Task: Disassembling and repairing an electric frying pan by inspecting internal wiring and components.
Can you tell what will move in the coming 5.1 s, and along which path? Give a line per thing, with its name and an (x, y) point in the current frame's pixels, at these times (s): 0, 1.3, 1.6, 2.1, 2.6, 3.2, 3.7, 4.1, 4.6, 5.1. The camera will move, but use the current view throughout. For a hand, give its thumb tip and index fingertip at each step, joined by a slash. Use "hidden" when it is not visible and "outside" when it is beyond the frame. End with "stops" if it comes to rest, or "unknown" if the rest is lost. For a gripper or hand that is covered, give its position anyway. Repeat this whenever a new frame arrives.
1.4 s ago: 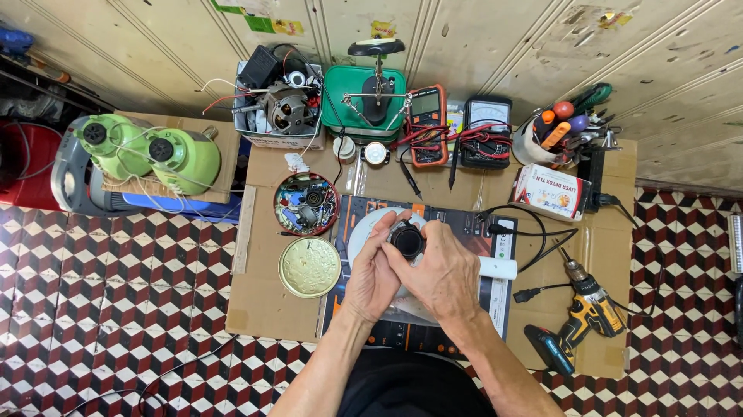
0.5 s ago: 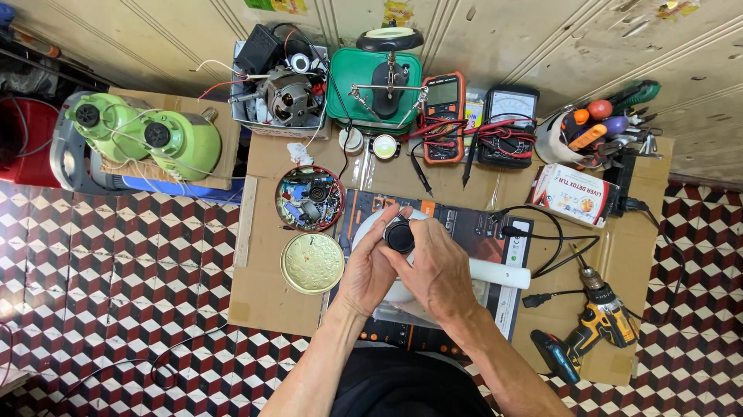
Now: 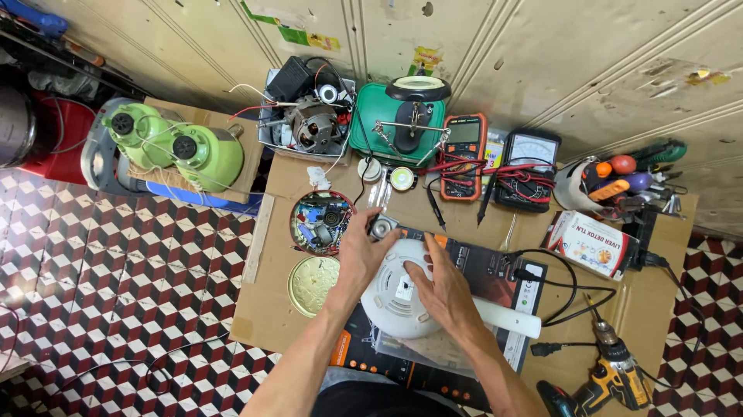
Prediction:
metal thermostat with black knob: (381, 228) (384, 188) stops
white plastic pan housing with handle: (406, 290) (405, 285) (408, 294) (403, 286) (425, 316) (434, 327) (448, 334) (457, 331) (458, 339) (444, 339)
yellow and black cordless drill: (618, 376) (618, 376) (618, 376) (618, 376) (618, 376) (618, 376) (623, 370) outside outside outside
left hand: (399, 236)/(378, 211) (369, 213)/(359, 202) (295, 296)/(294, 295) (375, 276)/(371, 263) (400, 322)/(377, 290) (415, 334)/(389, 300) (454, 370)/(411, 313) (460, 369)/(414, 313) (462, 370)/(400, 318) (460, 375)/(414, 323)
right hand: (407, 267)/(428, 234) (456, 303)/(473, 276) (447, 318)/(456, 290) (437, 307)/(451, 285) (460, 347)/(481, 320) (568, 397)/(572, 388) (583, 364)/(584, 365) outside outside outside/(577, 411)

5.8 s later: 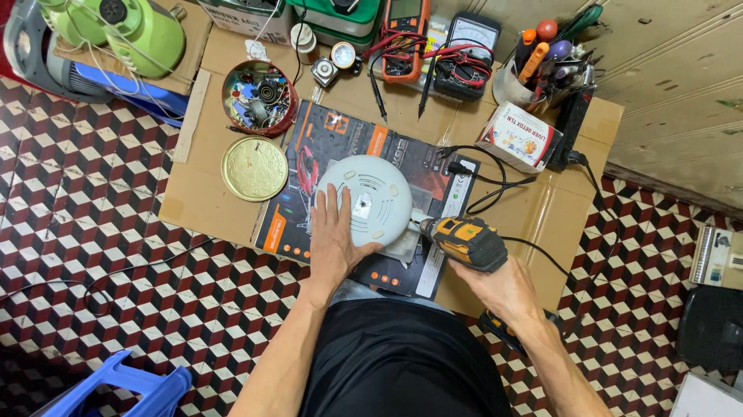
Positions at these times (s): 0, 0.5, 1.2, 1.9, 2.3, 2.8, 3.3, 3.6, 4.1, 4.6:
white plastic pan housing with handle: (365, 203) (365, 202) (363, 202) (361, 201) (361, 201) (362, 204) (353, 196) (338, 192) stops
yellow and black cordless drill: (467, 242) (438, 230) (445, 223) (445, 228) (464, 232) (529, 259) (530, 260) (516, 251) (505, 238) (481, 223)
left hand: (381, 250)/(343, 190) (380, 249)/(344, 189) (378, 248)/(343, 186) (377, 248)/(342, 186) (378, 248)/(342, 186) (379, 251)/(341, 189) (370, 242)/(330, 183) (357, 236)/(313, 183) stops
right hand: (454, 265)/(462, 250) (436, 259)/(440, 215) (439, 251)/(451, 232) (435, 254)/(442, 229) (448, 260)/(457, 236) (502, 281)/(510, 275) (501, 281)/(506, 270) (485, 272)/(493, 260) (478, 257)/(486, 248) (466, 254)/(473, 240)

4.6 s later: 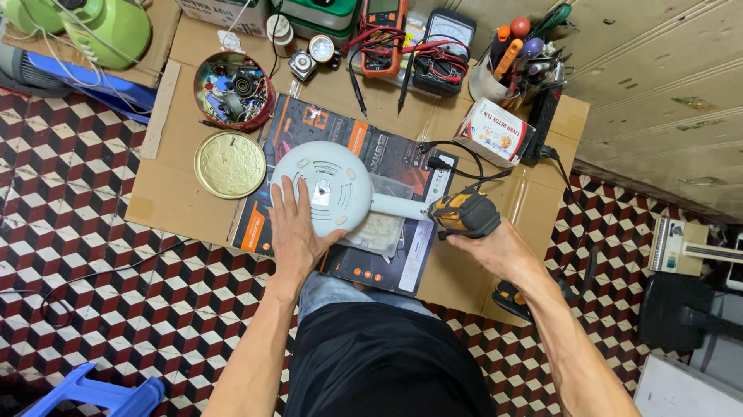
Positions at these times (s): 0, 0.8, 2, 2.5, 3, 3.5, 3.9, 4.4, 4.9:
yellow and black cordless drill: (466, 215) (467, 216) (482, 223) (564, 267) (511, 261) (506, 257) stops
left hand: (344, 234)/(300, 181) (344, 235)/(299, 180) (343, 234)/(299, 179) (343, 234)/(301, 179) (349, 232)/(307, 179) (350, 234)/(307, 181) (350, 234)/(306, 180) (322, 202)/(268, 176) (292, 197)/(279, 186)
right hand: (451, 246)/(457, 233) (449, 243)/(455, 226) (455, 244)/(461, 229) (527, 262)/(527, 252) (485, 258)/(477, 260) (431, 233)/(435, 207) (432, 227)/(434, 208) stops

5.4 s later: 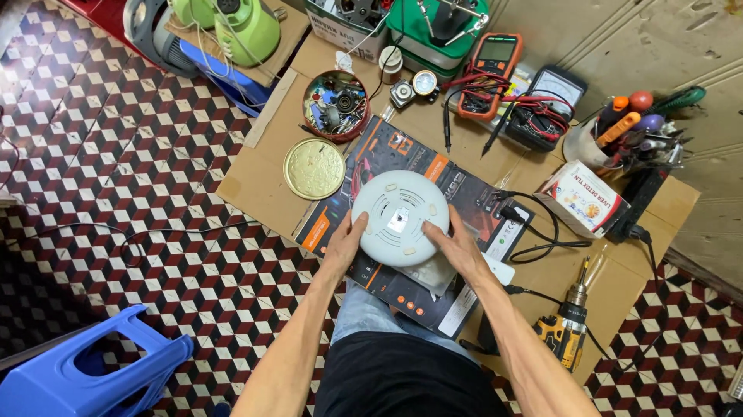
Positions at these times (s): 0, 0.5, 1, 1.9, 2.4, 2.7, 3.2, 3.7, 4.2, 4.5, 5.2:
white plastic pan housing with handle: (399, 219) (404, 224) (399, 207) (536, 184) (531, 190) (527, 181) (518, 175) (554, 187) (568, 222) (573, 224) (558, 217)
left hand: (365, 216)/(363, 207) (367, 218)/(351, 212) (374, 210)/(356, 188) (342, 240)/(354, 245) (471, 303)/(483, 305) (498, 344)/(517, 325) (493, 334)/(510, 324) (422, 327)/(429, 323) (435, 332)/(434, 324) (463, 333)/(447, 322) (453, 316)/(447, 313)
right hand: (427, 225)/(442, 205) (427, 235)/(444, 211) (466, 226)/(473, 206) (534, 254)/(518, 245) (534, 256)/(509, 255) (534, 250)/(499, 252) (527, 248)/(494, 243) (558, 258)/(529, 248) (572, 293)/(539, 280) (575, 299)/(540, 290) (565, 292)/(535, 280)

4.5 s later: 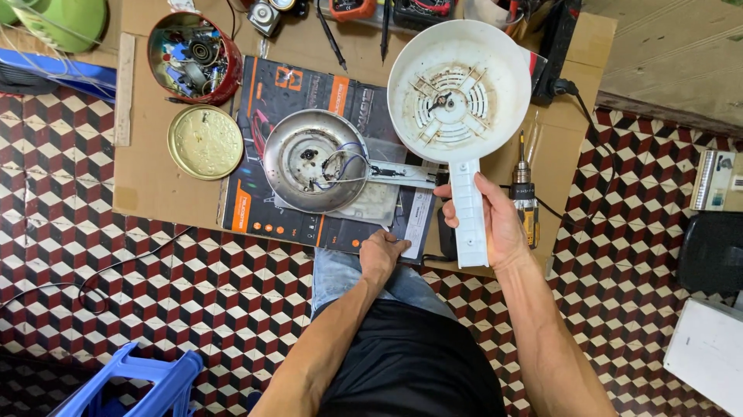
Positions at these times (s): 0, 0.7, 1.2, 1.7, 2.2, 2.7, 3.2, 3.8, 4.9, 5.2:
white plastic pan housing with handle: (459, 94) (438, 91) (415, 84) (377, 85) (348, 51) (342, 47) (342, 48) (343, 49) (336, 44) (338, 43)
small black component with wire: (439, 102) (439, 102) (439, 102) (439, 102) (368, 84) (371, 87) (370, 86) (371, 85) (369, 78) (365, 79)
left hand: (410, 246)/(393, 242) (395, 235)/(389, 234) (390, 248)/(384, 247) (324, 169)/(325, 159) (335, 74)/(330, 71) (341, 74)/(336, 73) (339, 73)/(338, 73) (343, 75)/(344, 61) (342, 69)/(344, 54) (343, 71)/(340, 54)
right hand: (481, 174)/(450, 178) (471, 170)/(444, 170) (456, 162)/(433, 164) (431, 173)/(397, 195) (397, 159)/(362, 183) (387, 160)/(350, 180) (388, 159)/(354, 178) (387, 162)/(355, 181) (376, 153)/(351, 167) (380, 153)/(350, 169)

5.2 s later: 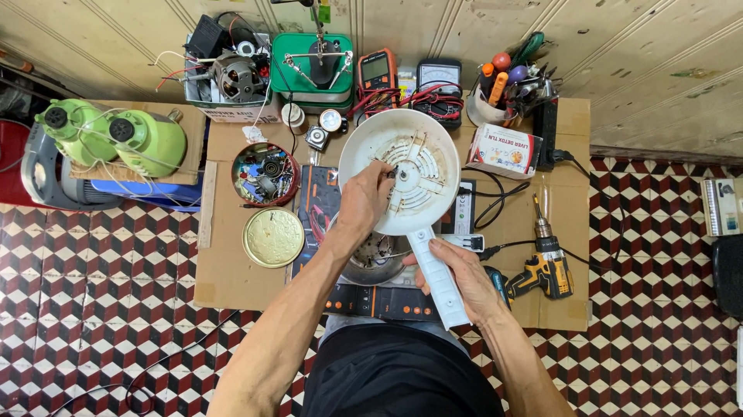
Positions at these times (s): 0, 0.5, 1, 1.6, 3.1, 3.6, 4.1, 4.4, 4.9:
white plastic pan housing with handle: (399, 173) (421, 174) (414, 174) (419, 181) (425, 201) stops
small black component with wire: (392, 173) (379, 158) (379, 179) (377, 187) (401, 282) (411, 282) (408, 281) (411, 280) (418, 275)
left hand: (392, 182)/(388, 170) (375, 164)/(374, 154) (372, 189)/(388, 170) (369, 196)/(380, 181) (394, 287)/(397, 273) (406, 287)/(411, 274) (405, 286)/(409, 272) (405, 288)/(408, 272) (410, 290)/(414, 273)
right hand: (435, 242)/(411, 256) (452, 240)/(428, 250) (451, 235)/(427, 252) (456, 222)/(437, 243) (435, 283)/(427, 270) (419, 286)/(416, 276) (420, 284)/(416, 273) (423, 278)/(417, 269) (430, 265)/(423, 265)

